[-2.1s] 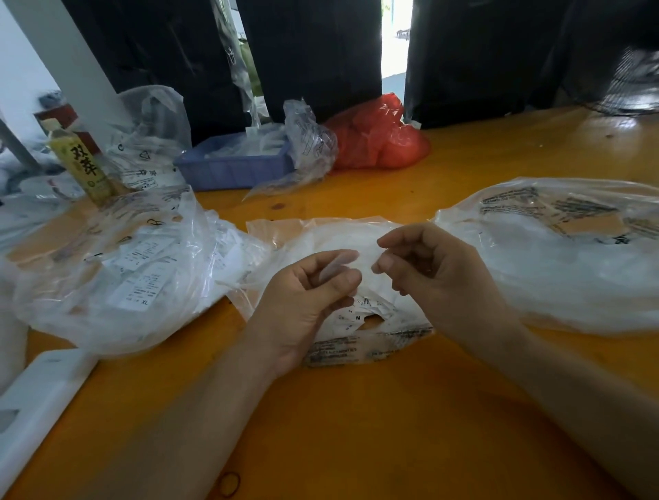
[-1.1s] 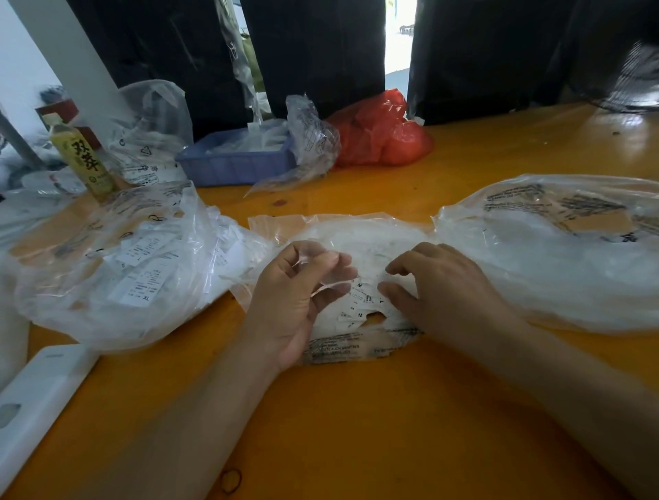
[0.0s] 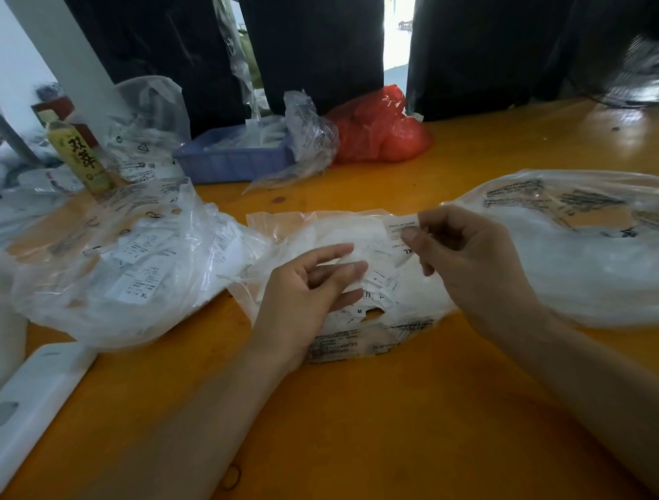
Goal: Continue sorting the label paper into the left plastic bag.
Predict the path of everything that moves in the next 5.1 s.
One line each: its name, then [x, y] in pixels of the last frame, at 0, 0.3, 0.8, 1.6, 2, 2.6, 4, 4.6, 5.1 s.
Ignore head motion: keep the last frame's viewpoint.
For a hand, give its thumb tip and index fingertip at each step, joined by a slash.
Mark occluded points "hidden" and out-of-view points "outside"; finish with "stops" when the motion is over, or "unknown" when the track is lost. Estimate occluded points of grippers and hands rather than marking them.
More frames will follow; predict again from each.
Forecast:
white XL size label: [403, 226] [412, 231] [394, 242] [384, 260] [377, 267] [358, 282] hidden hidden hidden
left hand: [355, 264]/[354, 247] [350, 260]/[354, 259] [362, 266]/[364, 260] [358, 272]/[355, 262] [359, 274]/[356, 265] [360, 267]/[358, 258] [148, 229]/[140, 251] [336, 231]/[333, 209] [365, 269]/[365, 261]
right hand: [406, 230]/[408, 230] [403, 238]/[403, 234] [399, 246]/[403, 237] [391, 259]/[393, 254] [384, 261]/[373, 257] [370, 270]/[367, 262] [522, 221]/[518, 241] [393, 248]/[393, 222] [384, 254]/[384, 238]

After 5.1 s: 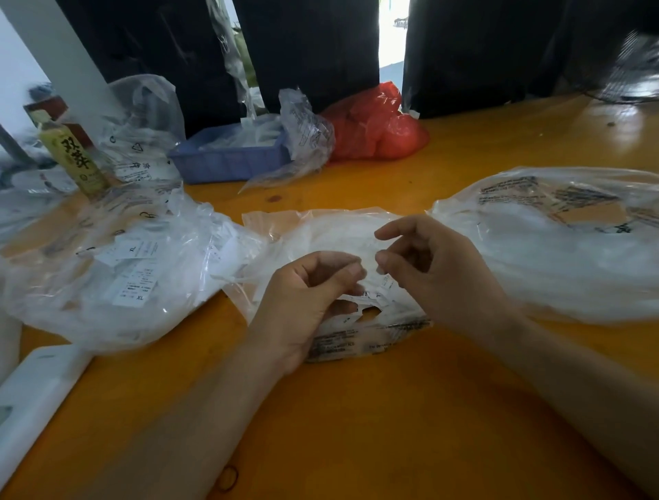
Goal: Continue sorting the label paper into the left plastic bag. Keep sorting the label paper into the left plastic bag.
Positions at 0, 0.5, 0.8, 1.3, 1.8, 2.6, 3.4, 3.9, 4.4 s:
white printed size label: hidden hidden hidden [383, 246] [385, 244] [381, 255] [370, 274] [375, 268] [343, 284]
left hand: [361, 268]/[361, 259] [342, 273]/[337, 260] [332, 258]/[339, 254] [329, 256]/[333, 254] [339, 257]/[347, 256] [361, 273]/[364, 264] [362, 270]/[362, 262] [364, 270]/[362, 262] [351, 261]/[352, 253]
right hand: [379, 252]/[379, 236] [370, 281]/[377, 261] [373, 281]/[378, 282] [377, 252]/[378, 237] [391, 242]/[387, 227] [385, 248]/[379, 240] [377, 261]/[366, 254] [372, 262]/[368, 233] [369, 263]/[364, 248]

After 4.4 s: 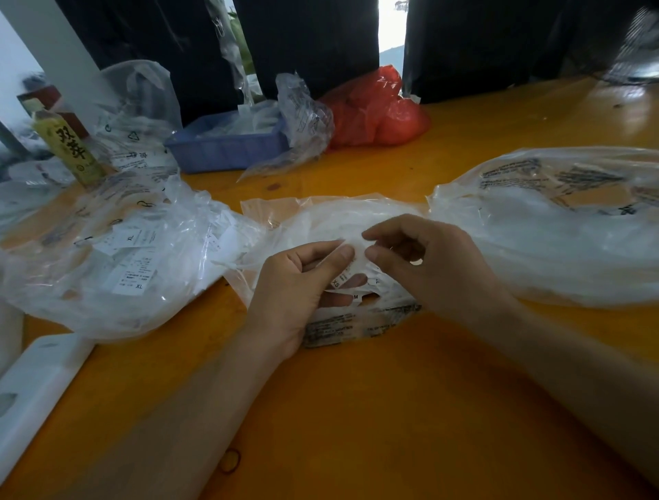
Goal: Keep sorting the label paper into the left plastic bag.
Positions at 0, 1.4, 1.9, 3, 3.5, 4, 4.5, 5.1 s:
white XXL size label: hidden hidden hidden hidden hidden hidden [382, 231] [394, 216]
left hand: [351, 247]/[352, 239] [119, 214]/[114, 215] [350, 236]/[348, 231] [341, 245]/[340, 245] [339, 244]/[344, 242] [330, 239]/[343, 241] [335, 241]/[337, 237] [348, 252]/[353, 241]
right hand: [369, 249]/[364, 233] [510, 226]/[518, 237] [405, 208]/[418, 203] [366, 249]/[372, 262] [371, 271]/[377, 251] [363, 270]/[366, 263] [393, 224]/[389, 213] [402, 215]/[409, 206]

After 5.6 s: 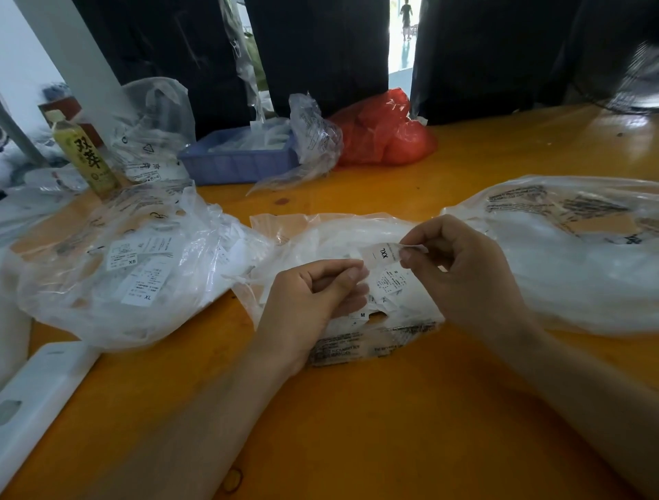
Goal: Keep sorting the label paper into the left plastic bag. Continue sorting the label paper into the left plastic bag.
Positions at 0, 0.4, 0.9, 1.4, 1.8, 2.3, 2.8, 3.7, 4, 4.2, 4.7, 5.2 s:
white XXL size label: [389, 255] [380, 275] [392, 260] [385, 270] [383, 278] [363, 286] [256, 212] hidden hidden hidden hidden hidden
left hand: [356, 269]/[360, 261] [359, 274]/[359, 259] [365, 280]/[362, 261] [366, 278]/[361, 261] [362, 278]/[362, 265] [363, 272]/[359, 259] [230, 216]/[249, 202] [127, 196]/[126, 193] [360, 252]/[346, 226] [374, 274]/[376, 264] [349, 260]/[342, 257] [350, 263]/[336, 254]
right hand: [402, 251]/[404, 244] [391, 262]/[387, 259] [405, 246]/[404, 240] [399, 255]/[398, 248] [394, 263]/[392, 258] [379, 272]/[374, 265] [459, 226]/[458, 232] [488, 192]/[483, 186] [399, 253]/[398, 236] [388, 259]/[385, 248] [386, 265]/[384, 270] [373, 290]/[375, 277]

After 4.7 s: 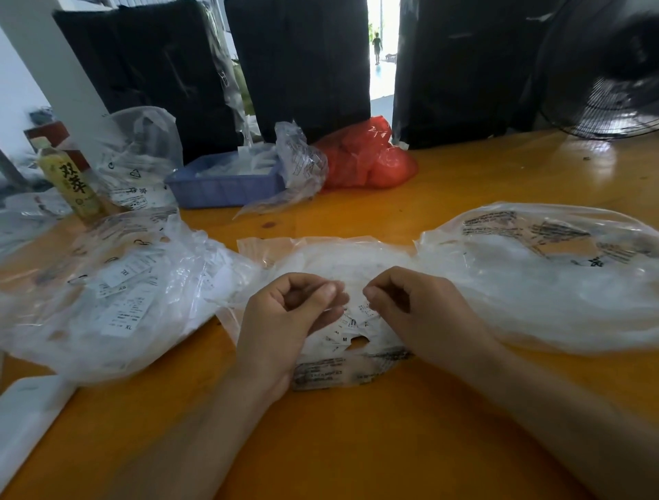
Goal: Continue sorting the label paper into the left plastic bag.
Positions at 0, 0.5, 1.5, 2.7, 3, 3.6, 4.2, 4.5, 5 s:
white printed size label: hidden hidden [381, 277] [365, 294] [363, 300] [356, 299] [340, 310] [343, 288] hidden
left hand: [331, 286]/[325, 283] [332, 289]/[319, 280] [346, 302]/[344, 288] [356, 304]/[357, 293] [349, 303]/[349, 290] [348, 296]/[343, 283] [340, 291]/[342, 282] [333, 293]/[330, 262] [111, 291]/[111, 294]
right hand: [367, 290]/[366, 295] [356, 314]/[358, 301] [390, 270]/[377, 265] [378, 284]/[364, 274] [376, 287]/[364, 281] [376, 280]/[376, 258] [357, 303]/[350, 293] [375, 280]/[377, 265] [473, 267]/[469, 261]

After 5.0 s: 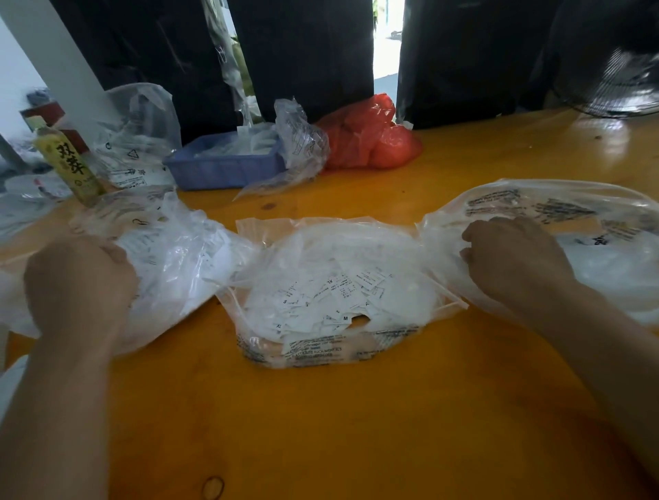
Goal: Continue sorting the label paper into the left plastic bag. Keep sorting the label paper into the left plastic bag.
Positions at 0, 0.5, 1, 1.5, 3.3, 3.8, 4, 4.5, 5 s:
white printed size label: hidden hidden hidden hidden hidden hidden [364, 263] [365, 244] [362, 254]
left hand: [109, 270]/[110, 274] [127, 257]/[129, 235] [277, 247]/[298, 242] [300, 260]/[322, 252] [307, 259]/[314, 255] [315, 261]/[317, 258] [314, 264]/[314, 263] [334, 275]/[330, 267] [349, 281]/[351, 270]
right hand: [476, 247]/[471, 241] [512, 254]/[503, 269] [514, 232]/[488, 227] [454, 198]/[463, 200] [472, 210]/[477, 220] [342, 298]/[337, 281] [361, 268]/[365, 255] [358, 264]/[352, 274] [355, 281]/[356, 286]

